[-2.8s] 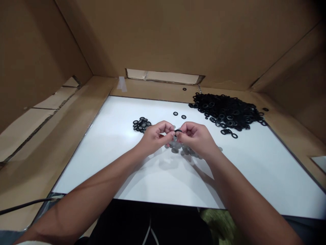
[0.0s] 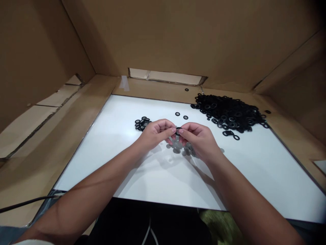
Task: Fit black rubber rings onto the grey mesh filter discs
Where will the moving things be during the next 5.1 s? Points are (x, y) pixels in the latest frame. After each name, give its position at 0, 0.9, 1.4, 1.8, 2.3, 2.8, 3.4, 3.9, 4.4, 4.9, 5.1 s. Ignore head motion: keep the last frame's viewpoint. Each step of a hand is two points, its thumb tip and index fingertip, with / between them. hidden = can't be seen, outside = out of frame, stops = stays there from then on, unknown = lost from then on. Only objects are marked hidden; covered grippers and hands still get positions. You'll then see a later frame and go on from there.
left hand: (178, 130)/(177, 132) (178, 134)/(175, 135) (177, 131)/(176, 131) (178, 132)/(176, 135) (178, 135)/(176, 136) (177, 130)/(176, 130) (176, 131)/(174, 132) (176, 128)/(175, 127) (174, 126)/(176, 123) stops
right hand: (178, 130)/(181, 135) (178, 133)/(185, 136) (177, 130)/(181, 134) (178, 134)/(183, 137) (178, 135)/(184, 138) (181, 129)/(181, 132) (179, 131)/(179, 136) (179, 131)/(181, 131) (184, 132)/(180, 131) (181, 134)/(177, 123) (180, 134)/(176, 123)

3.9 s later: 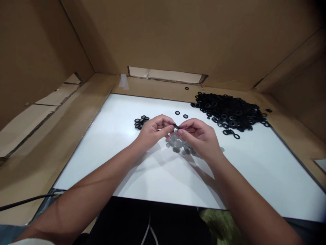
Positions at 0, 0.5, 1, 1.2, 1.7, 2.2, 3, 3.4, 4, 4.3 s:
left hand: (176, 127)/(174, 126) (174, 125)/(175, 122) (175, 129)/(176, 122) (176, 129)/(175, 122) (176, 130)/(174, 132) (176, 133)/(174, 135) (178, 133)/(175, 136) (179, 133)/(175, 137) (177, 127)/(179, 130) (177, 128)/(180, 132)
right hand: (178, 130)/(180, 129) (183, 131)/(179, 130) (180, 133)/(176, 122) (180, 133)/(176, 122) (178, 135)/(173, 127) (176, 136)/(173, 131) (174, 134)/(176, 132) (173, 135)/(180, 134) (177, 134)/(173, 124) (176, 136)/(172, 125)

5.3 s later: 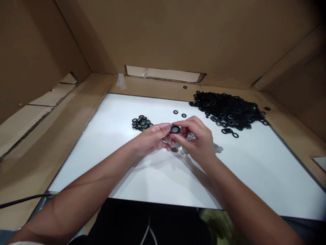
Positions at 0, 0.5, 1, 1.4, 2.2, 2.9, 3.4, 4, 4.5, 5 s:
left hand: (173, 126)/(179, 133) (172, 127)/(178, 135) (173, 128)/(180, 131) (175, 134)/(180, 129) (175, 130)/(182, 130) (173, 128)/(175, 131) (172, 128)/(173, 129) (172, 128)/(170, 131) (174, 131)/(171, 134) (174, 132)/(171, 135)
right hand: (172, 135)/(173, 127) (172, 136)/(172, 130) (179, 133)/(174, 133) (178, 134)/(179, 129) (180, 133)/(178, 130) (177, 129)/(178, 130) (176, 128)/(176, 129) (174, 133)/(171, 123) (172, 137)/(171, 129) (171, 137)/(172, 129)

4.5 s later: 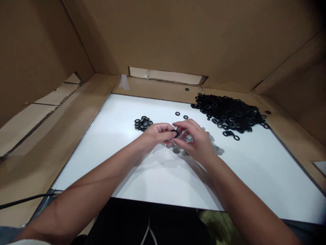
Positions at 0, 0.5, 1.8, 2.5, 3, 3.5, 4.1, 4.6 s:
black rubber ring with grey mesh disc: (174, 133) (175, 134) (174, 133) (174, 133) (173, 133) (147, 120) hidden hidden
black rubber ring: hidden hidden hidden hidden hidden hidden (209, 118) (189, 120)
left hand: (178, 133)/(174, 136) (178, 134)/(174, 136) (177, 134)/(172, 137) (177, 134)/(171, 137) (177, 133)/(172, 136) (148, 115)/(149, 117) (150, 117)/(153, 118) (163, 124)/(166, 124)

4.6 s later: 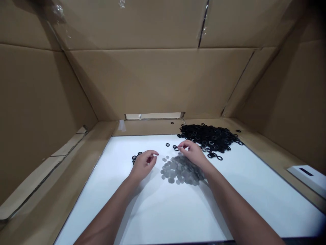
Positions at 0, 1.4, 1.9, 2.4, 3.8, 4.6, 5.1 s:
black rubber ring: (177, 149) (161, 158) (159, 157) (156, 154) (161, 156) (164, 157) (164, 157)
left hand: (155, 157)/(158, 156) (162, 159)/(159, 165) (159, 158)/(157, 162) (158, 155)/(155, 160) (163, 158)/(162, 160) (161, 157)/(162, 159) (162, 160)/(161, 162)
right hand: (181, 148)/(179, 149) (168, 162)/(167, 162) (161, 162)/(162, 162) (164, 155)/(163, 159) (163, 156)/(162, 156) (161, 156)/(165, 158) (162, 157)/(166, 160)

